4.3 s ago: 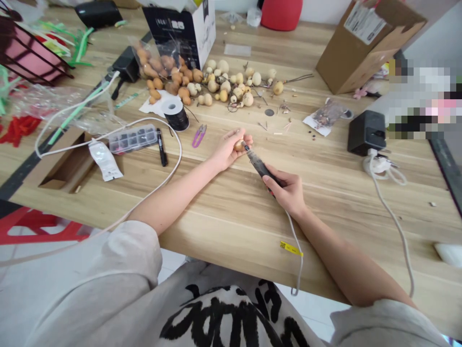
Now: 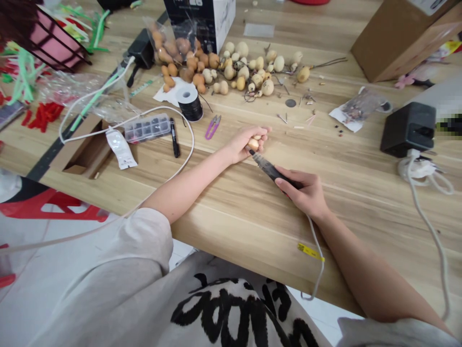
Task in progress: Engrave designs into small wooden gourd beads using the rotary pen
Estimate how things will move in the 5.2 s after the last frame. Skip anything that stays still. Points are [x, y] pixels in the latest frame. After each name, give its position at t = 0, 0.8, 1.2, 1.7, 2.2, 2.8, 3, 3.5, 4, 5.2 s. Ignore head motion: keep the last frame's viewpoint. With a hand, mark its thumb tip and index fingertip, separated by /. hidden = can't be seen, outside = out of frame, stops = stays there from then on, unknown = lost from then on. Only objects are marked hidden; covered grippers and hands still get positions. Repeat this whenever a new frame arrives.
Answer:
black corded rotary pen: [271, 171] [273, 168] [273, 170] [284, 165] [280, 163] [276, 165] stops
left hand: [266, 132]/[268, 131] [266, 132]/[269, 132] [265, 131]/[269, 131] [259, 124]/[264, 128] [261, 126]/[260, 129] [261, 123]/[257, 128] [263, 123]/[259, 128] [270, 124]/[264, 131] [273, 124]/[265, 133] [265, 122]/[263, 125]
right hand: [276, 180]/[271, 168] [279, 177]/[273, 167] [278, 178]/[273, 168] [286, 173]/[281, 159] [280, 174]/[278, 158] [276, 177]/[273, 162] [279, 174]/[277, 158] [279, 175]/[277, 158] [279, 175]/[275, 158] [277, 176]/[273, 162]

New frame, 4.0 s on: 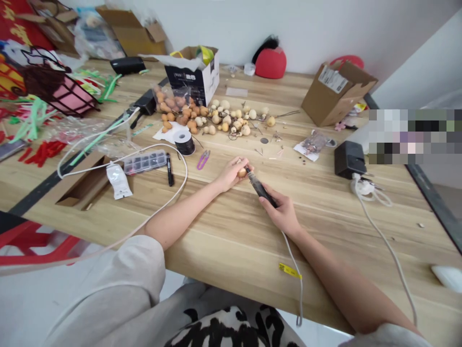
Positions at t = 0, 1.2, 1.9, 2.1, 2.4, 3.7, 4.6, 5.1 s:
left hand: [251, 158]/[247, 164] [246, 157]/[245, 158] [242, 156]/[243, 160] [243, 155]/[243, 161] [243, 153]/[242, 161] [237, 148]/[236, 164] [244, 155]/[240, 159] [245, 154]/[245, 159]

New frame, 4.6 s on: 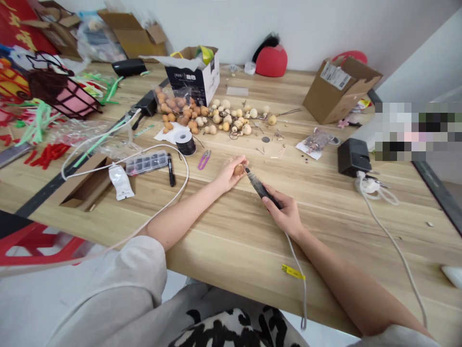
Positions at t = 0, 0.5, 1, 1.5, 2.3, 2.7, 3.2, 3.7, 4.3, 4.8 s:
black corded rotary pen: [260, 188] [259, 189] [259, 189] [259, 191] [258, 192] [260, 190] [266, 181] [274, 182] stops
small tan wooden gourd bead: [239, 170] [241, 171] [240, 171] [239, 177] [242, 268] hidden hidden hidden hidden hidden
left hand: [245, 154]/[241, 159] [247, 153]/[246, 158] [243, 154]/[245, 159] [245, 160]/[249, 162] [244, 158]/[247, 159] [237, 155]/[238, 158] [280, 211]/[271, 206] [276, 241]/[271, 242] [256, 193]/[254, 196] [250, 184]/[249, 185]
right hand: [263, 198]/[259, 186] [262, 198]/[259, 186] [262, 199]/[258, 187] [263, 199]/[257, 187] [261, 199]/[255, 189] [264, 197]/[258, 187] [271, 191]/[264, 181] [271, 193]/[266, 178] [268, 200]/[270, 182] [267, 199]/[269, 183]

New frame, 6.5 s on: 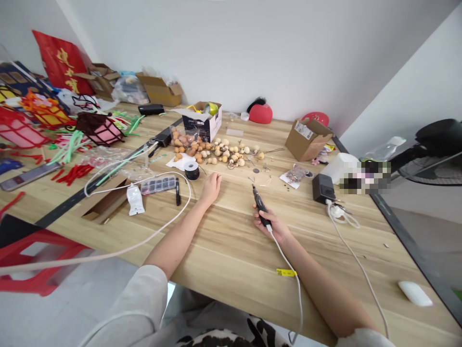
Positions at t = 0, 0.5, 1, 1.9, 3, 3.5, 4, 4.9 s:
purple thread snips: hidden [219, 179] [221, 183] [226, 186] stops
left hand: [220, 178]/[221, 180] [222, 179]/[221, 174] [226, 180]/[227, 185] [231, 186]/[232, 187] [231, 187]/[228, 179] [229, 188]/[232, 186] [232, 192]/[236, 189] [234, 189]/[234, 189]

